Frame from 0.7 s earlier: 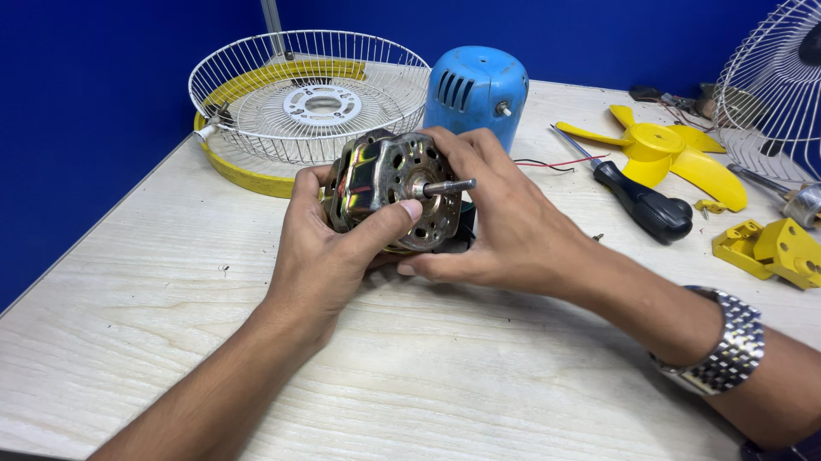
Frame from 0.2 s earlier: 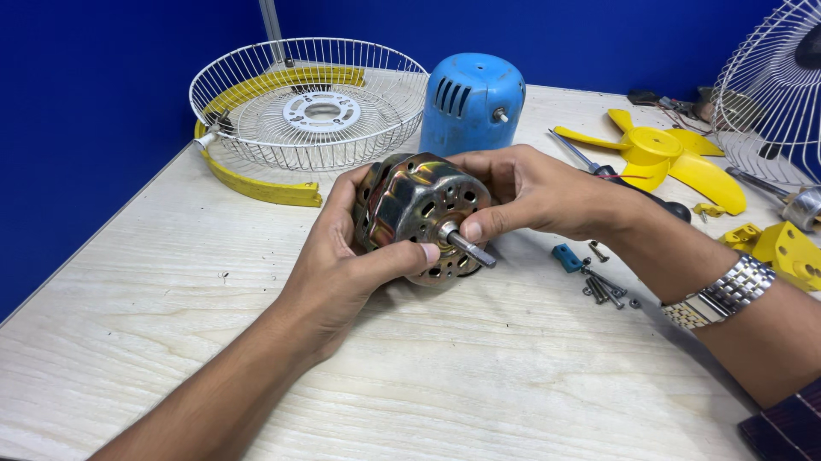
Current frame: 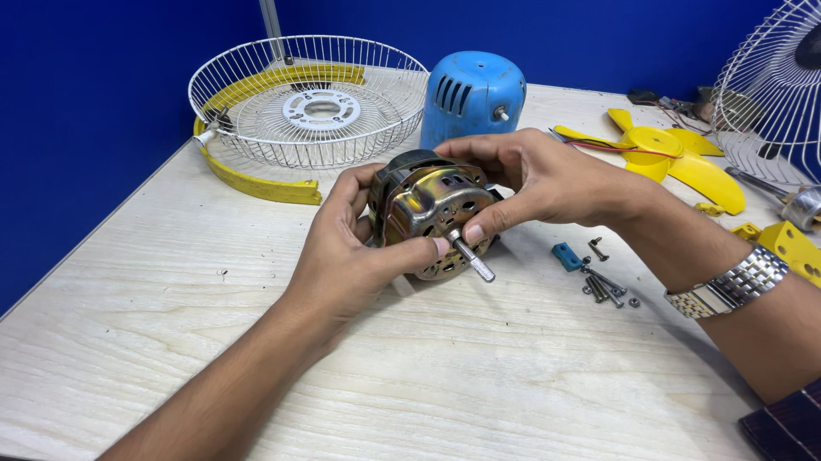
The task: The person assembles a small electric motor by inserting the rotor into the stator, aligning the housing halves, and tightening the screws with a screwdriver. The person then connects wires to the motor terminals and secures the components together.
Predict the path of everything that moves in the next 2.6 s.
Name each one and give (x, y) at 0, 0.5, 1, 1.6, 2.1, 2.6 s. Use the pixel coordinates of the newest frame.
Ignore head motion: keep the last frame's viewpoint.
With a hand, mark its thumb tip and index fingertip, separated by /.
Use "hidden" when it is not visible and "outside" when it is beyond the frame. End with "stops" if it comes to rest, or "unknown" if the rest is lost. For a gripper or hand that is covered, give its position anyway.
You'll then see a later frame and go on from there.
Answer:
metal electric fan motor: (430, 215) (433, 219) (433, 214) (440, 219) (448, 219) (448, 218)
left hand: (438, 252)/(395, 177) (455, 255)/(398, 187) (469, 259)/(387, 203) (486, 268)/(402, 179) (496, 257)/(410, 178) (492, 264)/(425, 182)
right hand: (474, 238)/(439, 154) (479, 240)/(434, 154) (531, 205)/(513, 158) (625, 256)/(615, 253) (586, 301)/(573, 267) (612, 261)/(599, 254)

